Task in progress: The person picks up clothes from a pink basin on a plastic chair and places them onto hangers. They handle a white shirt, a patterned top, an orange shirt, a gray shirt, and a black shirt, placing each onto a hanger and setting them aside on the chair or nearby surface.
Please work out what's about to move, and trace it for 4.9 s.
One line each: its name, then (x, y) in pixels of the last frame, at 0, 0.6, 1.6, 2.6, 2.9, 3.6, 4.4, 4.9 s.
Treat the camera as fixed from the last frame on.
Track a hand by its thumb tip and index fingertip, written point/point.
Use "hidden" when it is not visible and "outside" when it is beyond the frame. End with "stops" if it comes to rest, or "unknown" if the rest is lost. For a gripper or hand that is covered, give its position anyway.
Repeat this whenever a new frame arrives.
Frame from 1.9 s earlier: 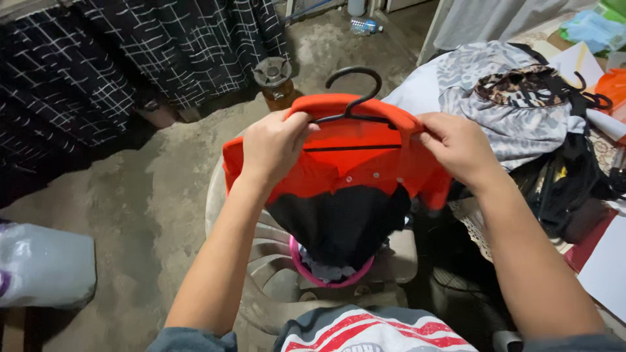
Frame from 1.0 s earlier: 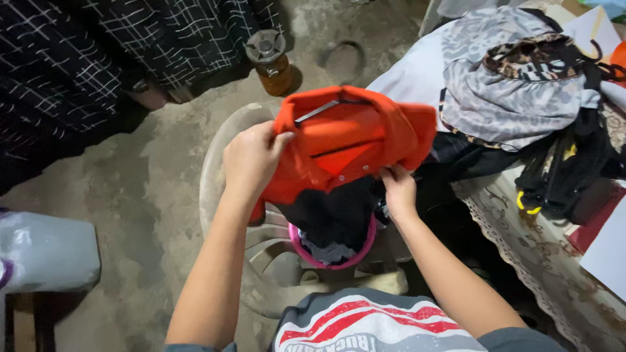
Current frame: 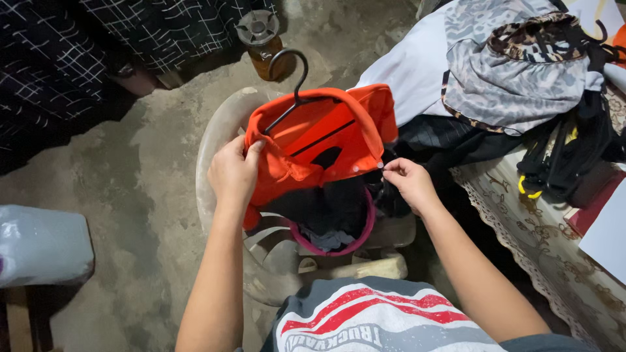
orange and gray polo shirt: (318, 166) (335, 177) (333, 164) (320, 157) (336, 151) (425, 52) (489, 61) (477, 75)
black plastic hanger: (298, 106) (321, 124) hidden (317, 79) (344, 85) outside (553, 39) (552, 28)
left hand: (261, 141)/(251, 144) (291, 167)/(283, 150) (314, 163)/(324, 181) (276, 150)/(255, 99) (281, 143)/(273, 89) (275, 95)/(280, 94) (392, 125)/(376, 107) (368, 184)/(357, 176)
right hand: (385, 173)/(384, 171) (386, 177)/(381, 174) (340, 233)/(343, 227) (419, 124)/(437, 95) (423, 95)/(416, 51) outside (577, 98)/(583, 91) (462, 114)/(463, 109)

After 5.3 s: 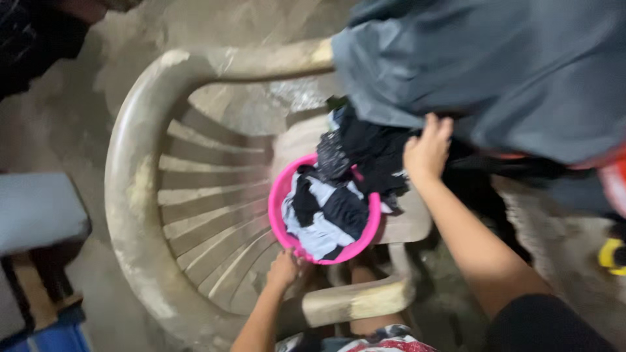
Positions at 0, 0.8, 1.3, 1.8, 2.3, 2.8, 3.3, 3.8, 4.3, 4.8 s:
light blue-gray long-sleeve shirt: (318, 223) (335, 242) (415, 279) (338, 282) (414, 264) (446, 246) (380, 231) (343, 242) (345, 226) (333, 255)
black plastic hanger: hidden hidden hidden hidden hidden hidden hidden outside outside (438, 195)
left hand: (302, 258)/(293, 248) (308, 244)/(319, 247) (314, 238)/(327, 218) outside (285, 337)/(283, 323) (279, 262)/(271, 237) (295, 194)/(328, 195) (355, 248)/(323, 250) (365, 286)/(343, 270) (312, 236)/(316, 212)
right hand: (409, 139)/(419, 121) (359, 263)/(352, 249) (472, 278)/(461, 264) (445, 268)/(395, 239) (605, 190)/(524, 157) outside/(585, 144) (523, 189)/(505, 162) outside (622, 278)/(620, 267) (416, 247)/(427, 258)

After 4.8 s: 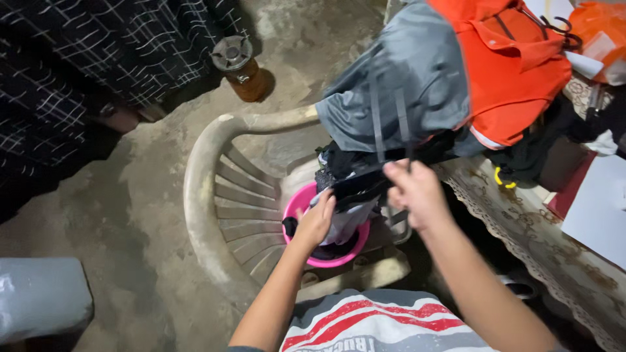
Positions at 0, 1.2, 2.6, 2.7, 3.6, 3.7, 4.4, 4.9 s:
light blue-gray long-sleeve shirt: (350, 200) (337, 210) (336, 207) (331, 209) (323, 179) (318, 178) (331, 164) (352, 143)
black plastic hanger: (393, 137) (399, 183) (368, 180) (374, 160) (340, 127) (322, 127) (328, 94) (374, 51)
left hand: (335, 202)/(333, 194) (291, 179)/(289, 173) (320, 199)/(320, 181) (319, 183)/(315, 173) (258, 178)/(249, 170) (262, 167)/(251, 160) (257, 130)/(248, 118) (232, 115)/(220, 99)
right hand: (391, 167)/(399, 173) (419, 219)/(422, 207) (408, 174)/(407, 161) (417, 159)/(425, 151) (420, 113)/(411, 102) (409, 126)/(391, 110) (409, 95)/(402, 84) (461, 59)/(456, 45)

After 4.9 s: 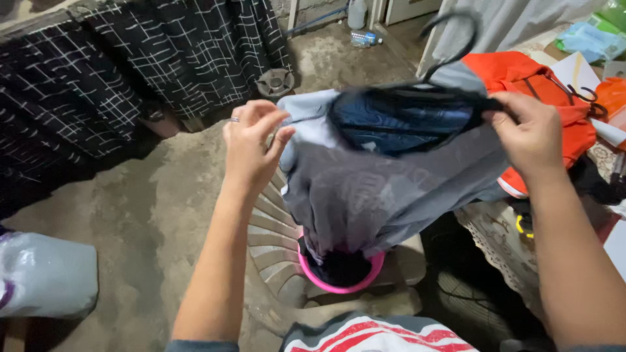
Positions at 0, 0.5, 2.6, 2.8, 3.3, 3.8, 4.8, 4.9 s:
light blue-gray long-sleeve shirt: (377, 176) (379, 182) (447, 166) (447, 166) (429, 165) (459, 153) stops
black plastic hanger: (416, 96) (405, 118) hidden hidden hidden hidden hidden hidden
bundle of small dark and white clothes: (380, 199) (380, 199) (380, 199) (380, 199) (380, 199) (373, 233) (329, 279) (333, 276)
light gray underwear with black trim: hidden hidden hidden hidden (405, 218) (385, 232) (350, 264) (356, 260)
small black garment: hidden hidden hidden hidden (376, 210) (369, 217) (322, 264) (324, 259)
left hand: (291, 128)/(284, 114) (308, 121)/(309, 120) (302, 264)/(297, 264) (315, 272)/(308, 266) (332, 257)/(330, 249) (362, 195)/(343, 193) (316, 266)/(310, 264) (310, 255)/(305, 253)
right hand: (493, 113)/(489, 101) (484, 127)/(478, 114) unknown

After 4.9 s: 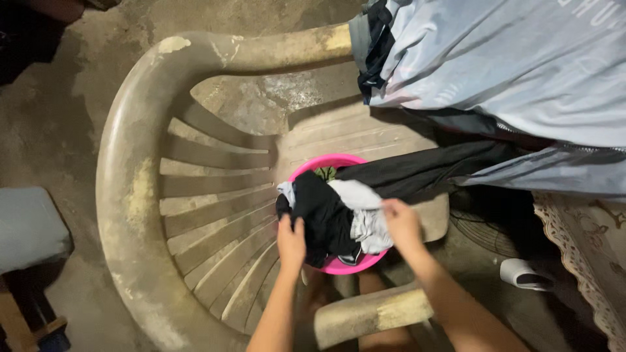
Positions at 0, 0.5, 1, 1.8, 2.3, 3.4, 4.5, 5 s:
bundle of small dark and white clothes: (333, 217) (337, 218) (334, 224) (318, 217) stops
light gray underwear with black trim: (364, 210) (370, 203) (358, 234) (385, 215) (363, 229) (350, 241) (344, 229) (344, 229)
small black garment: (321, 215) (317, 232) (301, 219) stops
left hand: (301, 219)/(293, 213) (282, 234)/(276, 224) (339, 275)/(340, 243) (268, 238)/(254, 205) (267, 216)/(278, 173) (324, 253)/(324, 224) outside outside
right hand: (387, 211)/(384, 203) (380, 220)/(379, 202) (363, 279)/(348, 247) (574, 314)/(542, 285) (612, 288)/(620, 266) outside outside outside

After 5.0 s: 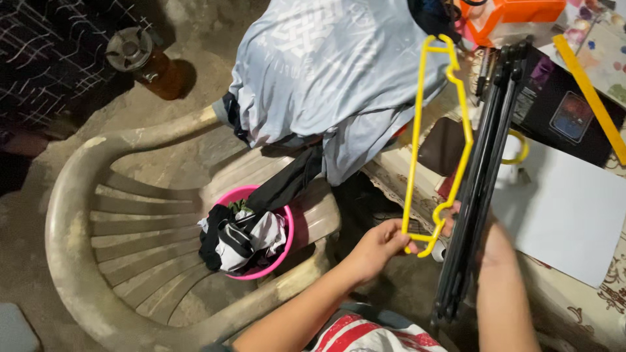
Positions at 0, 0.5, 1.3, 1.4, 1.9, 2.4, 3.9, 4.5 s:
bunch of black hangers: (484, 181) (340, 189) (187, 221) (190, 225) (189, 251) (202, 253) (255, 180) (228, 182)
yellow plastic hanger: (440, 147) (275, 165) (185, 201) (183, 197) (211, 241) (228, 230) (243, 168) (243, 168)
small black garment: (213, 240) (213, 240) (213, 240) (213, 240) (213, 240) (213, 240) (213, 240) (226, 230)
left hand: (405, 235)/(413, 233) (309, 277)/(315, 262) (201, 223)/(204, 218) (205, 225)/(210, 222) (213, 232)/(223, 234) (229, 234)/(232, 241) (253, 254)/(251, 251) (237, 254)/(232, 246)
right hand: (459, 202)/(456, 201) (347, 211)/(361, 190) (191, 245)/(204, 214) (190, 249)/(199, 222) (186, 245)/(199, 208) (200, 227)/(197, 198) (295, 176)/(292, 163) (278, 167)/(277, 160)

